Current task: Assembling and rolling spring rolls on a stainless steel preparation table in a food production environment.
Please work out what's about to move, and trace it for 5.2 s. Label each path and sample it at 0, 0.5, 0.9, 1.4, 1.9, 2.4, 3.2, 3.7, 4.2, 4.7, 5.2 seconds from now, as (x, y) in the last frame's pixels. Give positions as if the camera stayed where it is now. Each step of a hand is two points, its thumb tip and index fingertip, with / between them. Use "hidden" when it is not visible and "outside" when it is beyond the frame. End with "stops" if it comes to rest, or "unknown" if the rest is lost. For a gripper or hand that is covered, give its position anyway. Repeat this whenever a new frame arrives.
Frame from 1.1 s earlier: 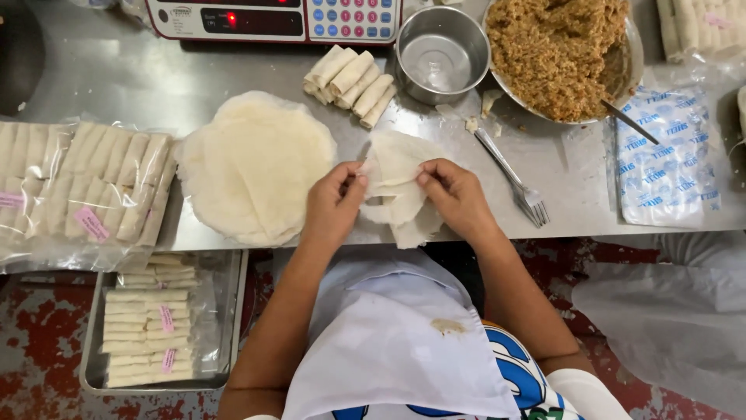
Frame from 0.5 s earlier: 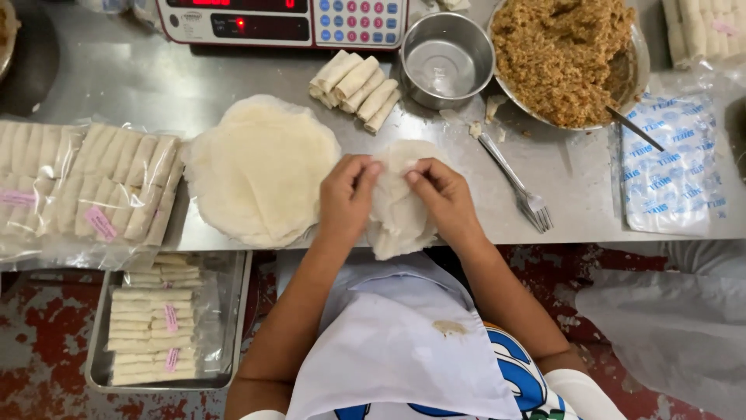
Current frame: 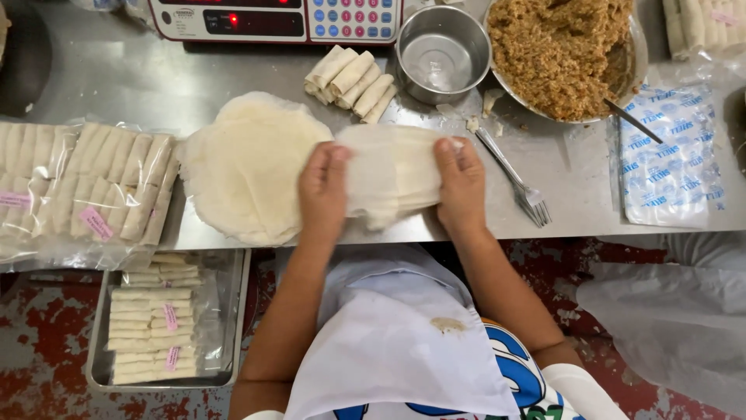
thin round spring roll wrapper: (410, 173) (429, 151) (448, 167) (419, 217) (427, 152) (423, 180) (426, 182) (423, 178) (423, 176) stops
thin round spring roll wrapper: (371, 175) (305, 163) (270, 161) (263, 168) stops
metal spoon: (621, 112) (621, 112) (621, 112) (621, 112) (621, 112) (621, 112) (621, 112) (616, 105) (669, 66) (651, 63) (632, 76)
left hand: (338, 150)/(348, 155) (238, 145)/(246, 150) (298, 164)/(251, 128) (422, 184)/(443, 172) (383, 181)/(396, 177) (423, 204)/(432, 191) (441, 223)/(396, 158) (431, 221)/(434, 219) (400, 217)/(428, 200) (430, 217)/(425, 215) (431, 218)/(426, 216)
right hand: (434, 139)/(428, 145) (483, 127)/(477, 135) (484, 129)/(474, 135) (441, 202)/(449, 143) (475, 190)/(478, 191) (440, 110)/(441, 83) (414, 188)/(418, 143) (600, 101)/(606, 104) (690, 86)/(685, 87) (694, 64)/(664, 52) (670, 81)/(651, 72)

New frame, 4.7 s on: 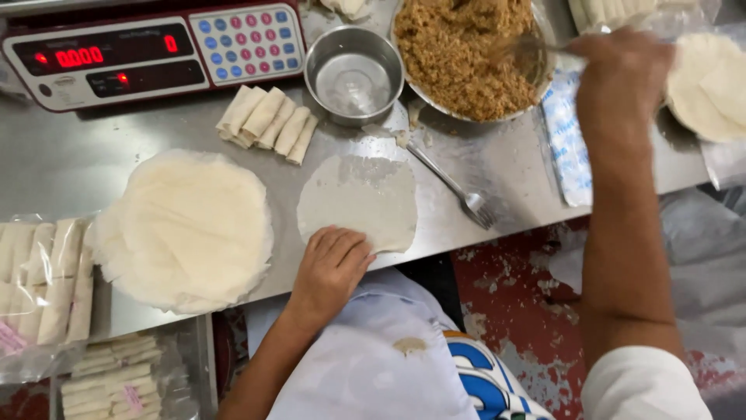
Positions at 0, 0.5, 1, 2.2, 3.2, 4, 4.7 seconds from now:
thin round spring roll wrapper: (357, 204) (358, 202) (357, 207) (354, 208) (355, 201) (343, 195) (350, 189)
metal spoon: (557, 54) (546, 64) (477, 129) (497, 110) (521, 115) stops
spoonful of brown filling: hidden hidden (434, 129) (358, 231) hidden hidden hidden
left hand: (373, 249)/(367, 247) (374, 249)/(368, 248) (383, 255)/(334, 206) (375, 265)/(363, 246) (362, 231)/(367, 220) (364, 216)/(366, 211) (362, 219)/(370, 202)
right hand: (598, 47)/(569, 39) (583, 63)/(564, 56) (512, 132)/(501, 126) (536, 127)/(515, 119) (377, 231)/(374, 219) (375, 209)/(376, 206) (384, 216)/(366, 192)

